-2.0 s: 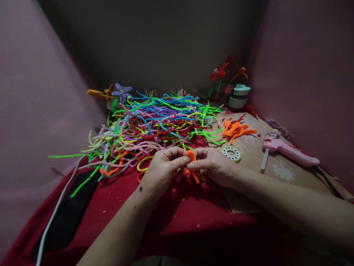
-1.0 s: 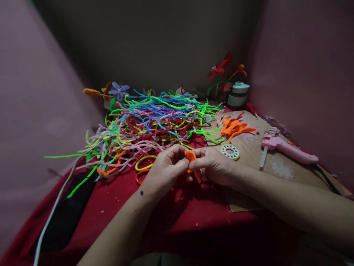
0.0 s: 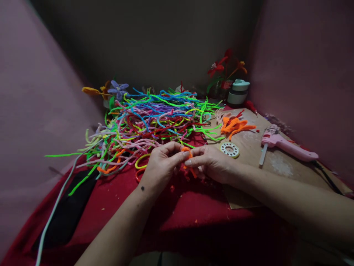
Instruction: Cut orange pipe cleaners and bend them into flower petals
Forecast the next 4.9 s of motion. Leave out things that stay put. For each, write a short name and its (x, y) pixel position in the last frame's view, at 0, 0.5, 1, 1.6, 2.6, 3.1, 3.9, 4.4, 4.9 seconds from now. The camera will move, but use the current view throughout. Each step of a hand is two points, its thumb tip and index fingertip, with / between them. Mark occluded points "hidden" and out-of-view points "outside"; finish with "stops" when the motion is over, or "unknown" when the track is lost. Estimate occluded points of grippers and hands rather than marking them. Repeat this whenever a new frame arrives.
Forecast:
orange pipe cleaner petal: (189, 155) (188, 156) (184, 154) (189, 144) (186, 157) (189, 163) (192, 149) (195, 146) (193, 145)
left hand: (191, 153)/(187, 155) (187, 153)/(189, 157) (190, 154)/(189, 160) (190, 151)/(184, 153) (188, 152)/(186, 156) (187, 152)/(187, 154) (191, 151)/(185, 153) (196, 160)/(192, 163) (196, 154)/(190, 150)
right hand: (186, 166)/(185, 165) (185, 165)/(190, 171) (187, 169)/(189, 172) (188, 152)/(192, 157) (186, 164)/(194, 170) (185, 165)/(196, 172) (188, 152)/(192, 153) stops

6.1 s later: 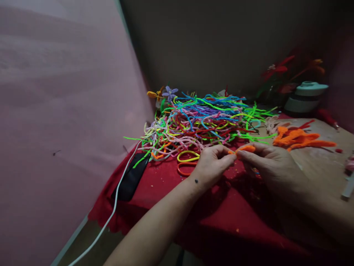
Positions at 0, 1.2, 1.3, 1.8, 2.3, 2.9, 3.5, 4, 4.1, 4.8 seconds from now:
left hand: (241, 156)/(238, 160) (233, 154)/(230, 157) (233, 155)/(229, 157) (233, 155)/(230, 158) (237, 156)/(234, 158) (234, 158)/(238, 162) (237, 163)/(234, 168) (229, 159)/(232, 160) (226, 157)/(232, 153) (239, 158)/(234, 170)
right hand: (239, 151)/(239, 157) (237, 155)/(235, 151) (239, 151)/(235, 150) (238, 150)/(234, 153) (236, 153)/(240, 160) (237, 154)/(245, 161) (237, 158)/(237, 163) (238, 155)/(250, 163) (239, 153)/(248, 160) (243, 146)/(237, 150)

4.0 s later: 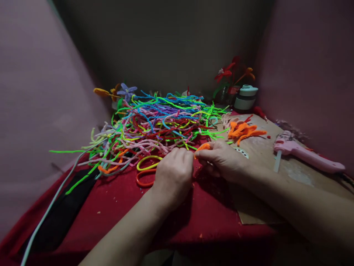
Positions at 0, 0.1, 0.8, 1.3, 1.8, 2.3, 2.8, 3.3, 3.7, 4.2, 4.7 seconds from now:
orange pipe cleaner petal: (202, 148) (198, 147) (197, 147) (195, 153) (196, 145) (196, 155) (195, 156) (194, 153) (192, 150) stops
scissors with red and yellow handles: (148, 168) (148, 168) (148, 168) (148, 168) (148, 168) (148, 168) (148, 168) (148, 168) (148, 168) (154, 170) (158, 173)
left hand: (188, 160)/(192, 161) (185, 159)/(191, 153) (195, 158)/(191, 172) (198, 159)/(197, 169) (197, 155)/(197, 164) (194, 150)/(193, 148) (193, 153)/(191, 150) (191, 154)/(191, 153) (173, 156)/(174, 154) (144, 177)/(144, 178) unknown
right hand: (195, 155)/(206, 161) (195, 152)/(204, 159) (197, 145)/(193, 150) (197, 149)/(196, 160) (195, 150)/(194, 154) (191, 156)/(195, 166) (193, 160)/(203, 171) (197, 158)/(193, 165) (195, 154)/(189, 159) (194, 151)/(190, 152) (192, 154)/(189, 153)

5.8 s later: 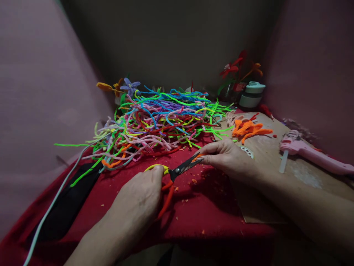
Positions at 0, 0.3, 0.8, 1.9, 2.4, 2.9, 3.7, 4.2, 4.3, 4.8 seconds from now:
orange pipe cleaner petal: (198, 157) (199, 158) (200, 166) (206, 175) (208, 169) (200, 149) stops
scissors with red and yellow handles: (171, 176) (170, 178) (173, 185) hidden (175, 185) (165, 178) (168, 180) stops
left hand: (157, 182)/(159, 186) (156, 186)/(158, 188) (164, 192)/(160, 196) unknown
right hand: (197, 161)/(194, 164) (196, 163)/(195, 167) (198, 171)/(198, 173) (205, 182)/(207, 185) (205, 175)/(203, 177) (200, 152)/(195, 153) stops

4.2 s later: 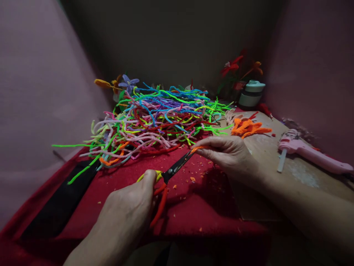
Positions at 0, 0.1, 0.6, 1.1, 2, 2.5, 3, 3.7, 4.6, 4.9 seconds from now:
orange pipe cleaner petal: (197, 149) (197, 149) (197, 148) (198, 148) (199, 146) (197, 144) (199, 138) (199, 143) (199, 143) (207, 135)
scissors with red and yellow handles: (165, 177) (165, 177) (166, 177) (167, 179) (171, 178) (167, 174) (187, 160) stops
left hand: (151, 191)/(152, 191) (151, 191)/(152, 191) (151, 190)/(152, 191) (153, 191)/(154, 193) (161, 198)/(163, 195) (164, 189)/(162, 189) (181, 151)/(177, 151) (202, 138)/(200, 148) (197, 136)/(195, 141) (209, 151)/(204, 154)
right hand: (197, 152)/(192, 151) (196, 152)/(192, 151) (197, 152)/(192, 151) (197, 152)/(192, 151) (198, 151)/(193, 147) (200, 146)/(195, 146) (202, 142)/(194, 135) (196, 148)/(198, 158) (197, 148)/(197, 155) (204, 138)/(201, 142)

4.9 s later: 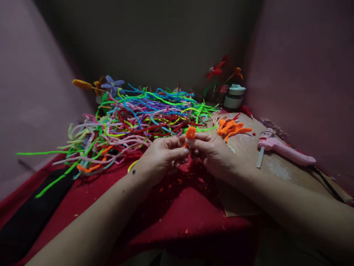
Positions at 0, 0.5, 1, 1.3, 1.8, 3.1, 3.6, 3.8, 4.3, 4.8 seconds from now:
orange pipe cleaner petal: (190, 135) (199, 132) (198, 134) (196, 134) (189, 138) (231, 118) (234, 115) (232, 112) (227, 113) (226, 116)
left hand: (193, 151)/(189, 154) (194, 147)/(191, 154) (191, 148)/(185, 154) (192, 147)/(190, 150) (187, 148)/(181, 154) (230, 123)/(227, 122) (227, 126)/(227, 124) (228, 122)/(226, 122) (223, 122)/(222, 123) (224, 125)/(220, 126)
right hand: (187, 138)/(185, 143) (192, 131)/(197, 141) (192, 131)/(196, 141) (191, 134)/(195, 142) (189, 134)/(191, 147) (167, 202)/(162, 202) (168, 197)/(159, 195) (166, 192)/(155, 189) (166, 191)/(159, 192) (166, 189)/(160, 192)

